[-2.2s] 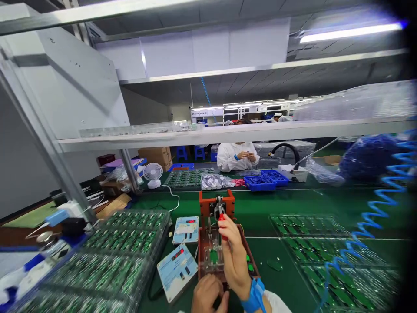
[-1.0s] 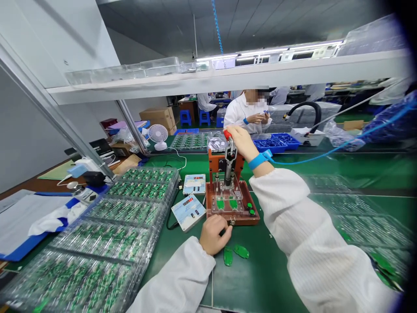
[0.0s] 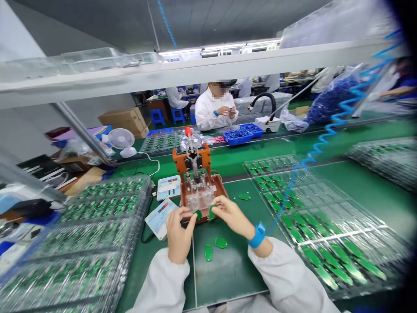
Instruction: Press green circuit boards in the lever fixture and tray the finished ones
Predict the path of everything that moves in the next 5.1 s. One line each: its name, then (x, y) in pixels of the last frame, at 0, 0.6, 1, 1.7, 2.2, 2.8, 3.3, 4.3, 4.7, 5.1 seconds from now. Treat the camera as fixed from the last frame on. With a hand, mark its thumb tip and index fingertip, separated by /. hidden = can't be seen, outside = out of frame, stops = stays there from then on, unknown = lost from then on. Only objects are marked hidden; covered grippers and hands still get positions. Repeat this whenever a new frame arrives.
red-handled fixture lever: (188, 132) (188, 132) (188, 132) (188, 132) (188, 132) (188, 132) (188, 132) (188, 132) (184, 137) (194, 174)
green oval circuit board: (198, 215) (301, 199) (306, 197) hidden hidden hidden hidden hidden hidden hidden
green oval circuit board: (212, 212) (300, 199) hidden hidden hidden hidden hidden hidden hidden hidden
green oval circuit board: (208, 252) (208, 252) (208, 252) (208, 252) (209, 252) (205, 246) (194, 204) stops
green oval circuit board: (221, 243) (221, 243) (221, 243) (221, 243) (221, 245) (218, 242) (208, 199) stops
left hand: (193, 213)/(188, 211) (214, 247)/(213, 233) (214, 246)/(214, 239) (208, 242)/(210, 241) (209, 261)/(210, 253) (207, 252)/(207, 246) (195, 206)/(195, 202) (211, 238)/(215, 226) (210, 237)/(215, 229) (209, 236)/(215, 231)
right hand: (211, 207)/(211, 206) (301, 196)/(301, 196) (302, 185)/(305, 187) (257, 220)/(252, 214) (230, 246)/(209, 245) (219, 248)/(212, 239) (207, 204)/(204, 196) (199, 126)/(195, 124) (182, 128)/(174, 123) (199, 179)/(185, 171)

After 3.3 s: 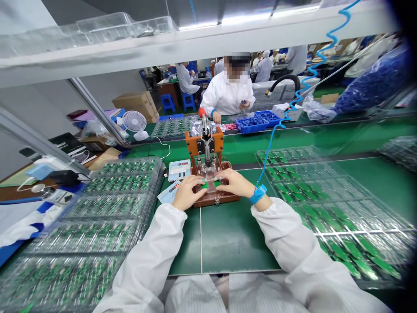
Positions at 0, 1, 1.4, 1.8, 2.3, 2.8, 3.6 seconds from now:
red-handled fixture lever: (202, 112) (202, 112) (202, 114) (210, 153) stops
left hand: (205, 188)/(205, 185) (219, 218)/(223, 209) (218, 218)/(223, 212) (216, 216)/(222, 213) (218, 218)/(224, 214) (186, 194)/(186, 179) (183, 200)/(184, 175)
right hand: (216, 188)/(214, 180) (215, 107)/(211, 105) (201, 103)/(192, 99) (214, 160)/(201, 150) (211, 172)/(202, 160) stops

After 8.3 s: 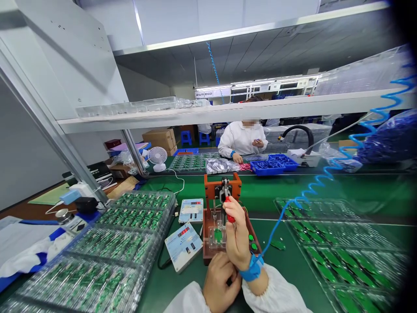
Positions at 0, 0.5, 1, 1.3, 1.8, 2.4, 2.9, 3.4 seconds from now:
red-handled fixture lever: (229, 210) (230, 210) (234, 208) (226, 163) (223, 160) stops
green oval circuit board: (218, 235) (218, 235) (218, 235) (218, 235) (218, 235) (218, 235) (252, 290) (303, 276)
green oval circuit board: hidden hidden (233, 236) (233, 236) (233, 236) (233, 236) (253, 291) (307, 278)
left hand: (237, 271)/(232, 282) (237, 271)/(231, 282) (238, 274)/(232, 283) (238, 273)/(231, 283) (237, 272)/(232, 282) (216, 232)/(216, 227) (244, 290)/(236, 287) outside
right hand: (229, 221)/(223, 210) (230, 221)/(225, 209) (233, 213)/(226, 200) (225, 147)/(218, 148) (234, 157)/(233, 158) (234, 230)/(231, 226) (253, 283)/(250, 278) (308, 271)/(303, 267)

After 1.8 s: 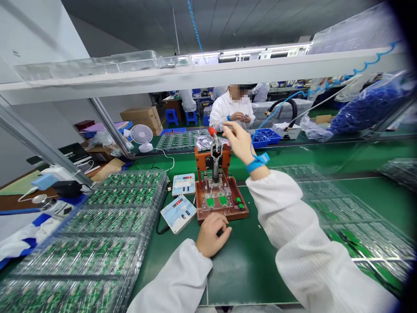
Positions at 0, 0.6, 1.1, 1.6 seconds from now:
green oval circuit board: (210, 202) (209, 201) (239, 237) (278, 221)
green oval circuit board: (223, 201) (223, 200) (240, 237) (280, 223)
left hand: (227, 226)/(223, 234) (207, 199)/(207, 195) (233, 238)/(226, 237) (243, 254)/(246, 254)
right hand: (224, 127)/(222, 128) (224, 195)/(221, 193) (240, 232)/(238, 229) (282, 218)/(278, 215)

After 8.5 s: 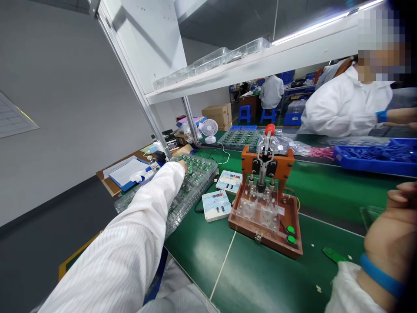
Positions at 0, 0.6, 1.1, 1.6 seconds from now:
small bunch of green circuit boards: hidden (184, 170) (203, 207) (232, 252)

